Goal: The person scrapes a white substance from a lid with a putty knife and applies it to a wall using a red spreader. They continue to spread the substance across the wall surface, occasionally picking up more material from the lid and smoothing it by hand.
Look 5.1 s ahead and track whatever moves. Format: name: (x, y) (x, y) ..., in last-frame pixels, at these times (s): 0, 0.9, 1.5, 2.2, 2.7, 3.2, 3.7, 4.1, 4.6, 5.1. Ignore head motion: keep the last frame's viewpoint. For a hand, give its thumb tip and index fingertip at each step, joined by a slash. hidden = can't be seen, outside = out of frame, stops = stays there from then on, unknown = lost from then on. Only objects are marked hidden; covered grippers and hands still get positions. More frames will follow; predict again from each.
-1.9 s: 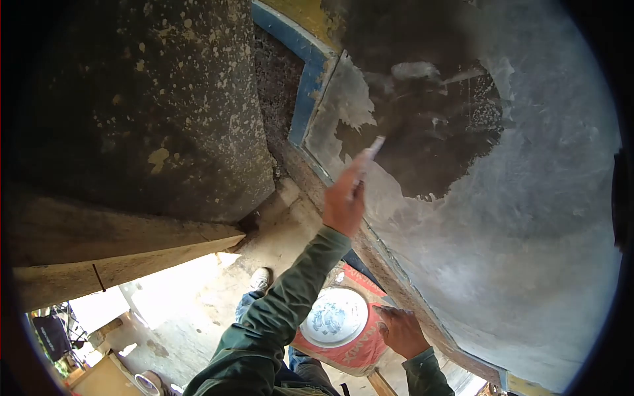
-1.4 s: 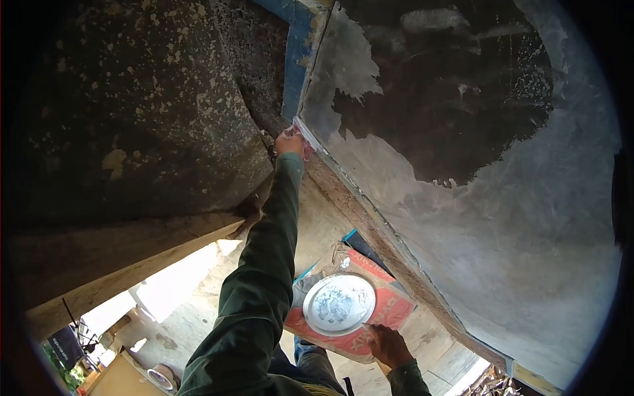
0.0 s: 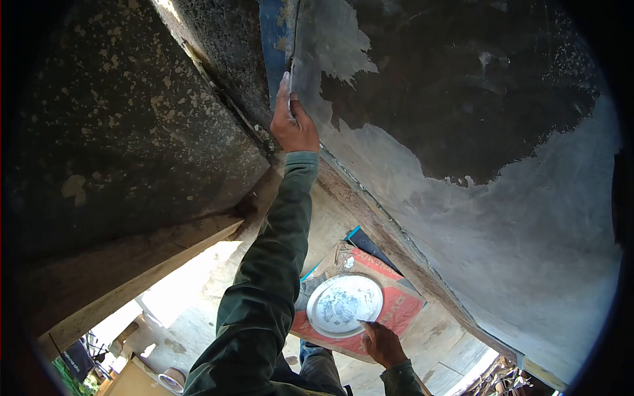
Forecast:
red plastic spreader: (290, 89) (289, 124) (288, 90) (284, 82) (290, 86) (287, 123) (285, 113) (323, 146) (284, 108) (299, 121)
crumpled white putty-stained rag: hidden (381, 282) (447, 42) (445, 43) (445, 42) (447, 41) (449, 41) (442, 41) (445, 38) (448, 37)
left hand: (294, 94)/(289, 76) (292, 137)/(288, 116) (289, 99)/(288, 79) (282, 95)/(282, 73) (293, 94)/(292, 71) (287, 134)/(285, 121) (284, 119)/(283, 104) (317, 156)/(319, 143) (286, 114)/(283, 101) (301, 131)/(297, 113)
right hand: (365, 337)/(364, 323) (375, 303)/(369, 280) (437, 87)/(416, 57) (436, 90)/(416, 58) (444, 91)/(403, 54) (448, 88)/(407, 50) (453, 87)/(411, 54) (446, 87)/(399, 49) (426, 74)/(410, 49) (429, 71)/(417, 50)

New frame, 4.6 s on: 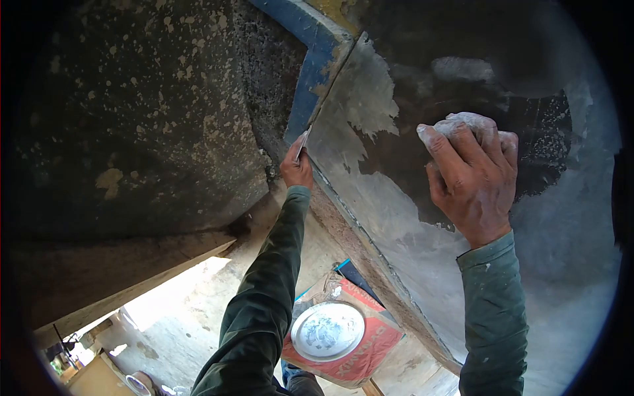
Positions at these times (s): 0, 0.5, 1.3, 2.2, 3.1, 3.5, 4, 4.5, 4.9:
red plastic spreader: (302, 144) (319, 160) (347, 171) (302, 154) (306, 163) (322, 145) (303, 167) (310, 165) (309, 163)
left hand: (303, 150)/(303, 137) (319, 169)/(318, 153) (344, 178)/(347, 163) (302, 161)/(300, 151) (303, 164)/(300, 157) (323, 152)/(321, 142) (300, 165)/(297, 158) (308, 163)/(303, 160) (305, 158)/(303, 153)
right hand: (440, 150)/(433, 133) (443, 150)/(438, 135) (443, 149)/(441, 145) (447, 157)/(423, 132) (438, 157)/(431, 141) (440, 154)/(432, 139) (446, 159)/(426, 134) stops

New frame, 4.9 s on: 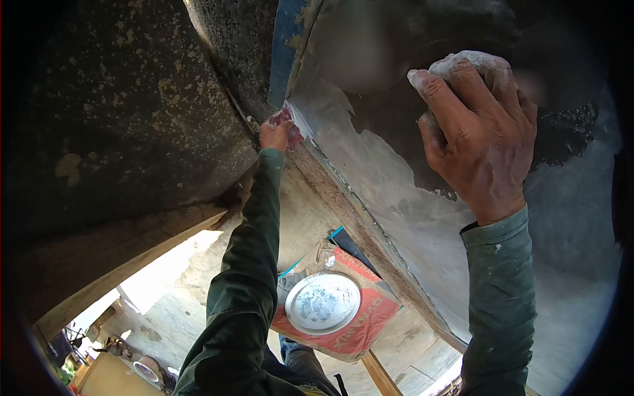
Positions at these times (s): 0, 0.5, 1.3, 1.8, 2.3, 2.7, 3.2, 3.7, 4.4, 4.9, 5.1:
red plastic spreader: (293, 125) (320, 88) (496, 37) outside (474, 30) outside (348, 275) (321, 309) (344, 302) (340, 300) (330, 309)
crumpled white putty-stained rag: (461, 67) (466, 165) hidden hidden hidden hidden (372, 351) (345, 329) stops
left hand: (289, 120)/(287, 115) (320, 80)/(317, 79) outside outside (475, 112)/(477, 44) outside (338, 282)/(346, 270) (319, 316)/(328, 310) (338, 314)/(346, 307) (335, 313)/(342, 306) (328, 322)/(330, 317)
right hand: (443, 111)/(423, 77) (438, 206)/(433, 192) (370, 373)/(373, 365) (372, 371)/(374, 364) (371, 365)/(373, 357) (383, 369)/(385, 358) (369, 353)/(373, 346) (342, 329)/(344, 327) (348, 327)/(353, 323) stops

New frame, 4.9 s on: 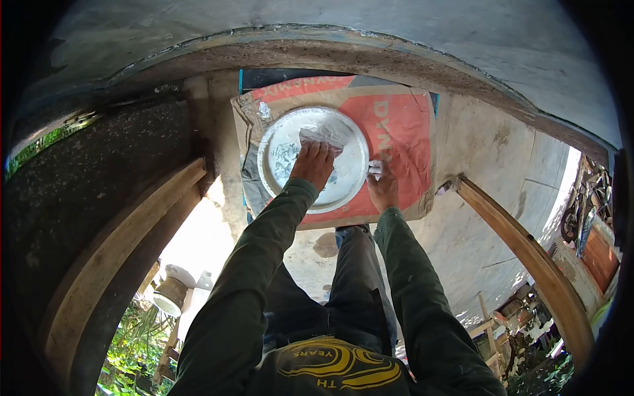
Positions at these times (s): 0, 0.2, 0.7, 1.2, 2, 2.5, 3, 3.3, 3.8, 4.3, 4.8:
red plastic spreader: (320, 143) (320, 164) (289, 174) (87, 180) hidden hidden hidden hidden hidden hidden hidden
crumpled white putty-stained rag: (375, 169) (375, 170) (381, 178) (155, 131) hidden hidden hidden hidden hidden hidden hidden
left hand: (329, 165)/(330, 149) (330, 183)/(330, 174) (275, 168)/(285, 166) (85, 201)/(81, 181) unknown
right hand: (370, 174)/(373, 164) (370, 175)/(372, 165) (377, 186)/(376, 173) (168, 157)/(141, 108) unknown

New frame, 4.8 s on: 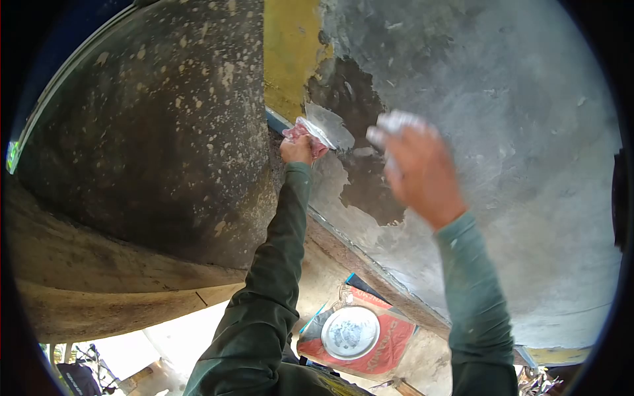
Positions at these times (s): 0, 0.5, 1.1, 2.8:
red plastic spreader: (310, 138) (304, 153) (310, 124) (327, 111)
left hand: (307, 134)/(303, 129) (299, 156)/(298, 145) (311, 129)/(309, 121) (331, 140)/(330, 117)
right hand: (392, 158)/(380, 134) outside outside outside

